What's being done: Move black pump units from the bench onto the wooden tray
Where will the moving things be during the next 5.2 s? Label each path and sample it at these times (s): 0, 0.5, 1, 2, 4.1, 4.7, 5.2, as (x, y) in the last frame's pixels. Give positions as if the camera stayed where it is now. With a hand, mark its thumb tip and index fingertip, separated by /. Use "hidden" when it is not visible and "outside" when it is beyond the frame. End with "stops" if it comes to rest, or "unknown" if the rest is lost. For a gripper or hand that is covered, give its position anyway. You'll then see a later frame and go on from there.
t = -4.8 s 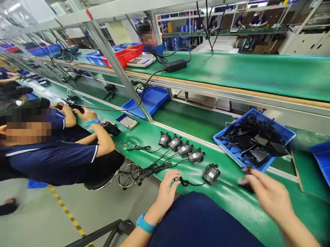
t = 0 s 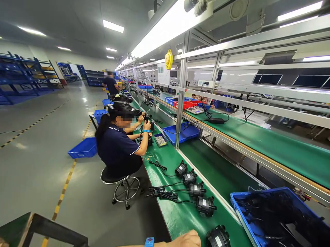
black power adapter with green circuit board: hidden hidden outside (157, 222) hidden hidden hidden

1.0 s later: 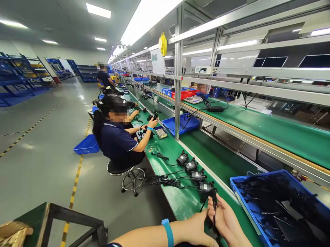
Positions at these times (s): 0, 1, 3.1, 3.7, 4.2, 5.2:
black power adapter with green circuit board: (211, 226) (161, 204) hidden hidden hidden hidden
left hand: outside/(218, 213) (157, 182)/(165, 191) unknown
right hand: (214, 194)/(211, 197) (209, 208)/(230, 223) unknown

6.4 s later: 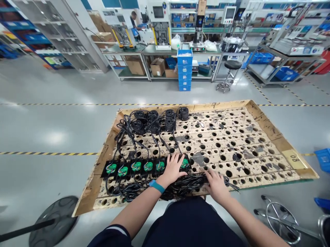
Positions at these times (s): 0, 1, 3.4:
left hand: (187, 174)/(184, 155) (183, 172)/(180, 155) outside
right hand: (208, 183)/(204, 172) (183, 177)/(186, 164) unknown

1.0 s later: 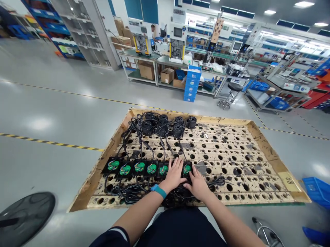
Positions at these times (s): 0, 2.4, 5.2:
left hand: (185, 179)/(184, 162) outside unknown

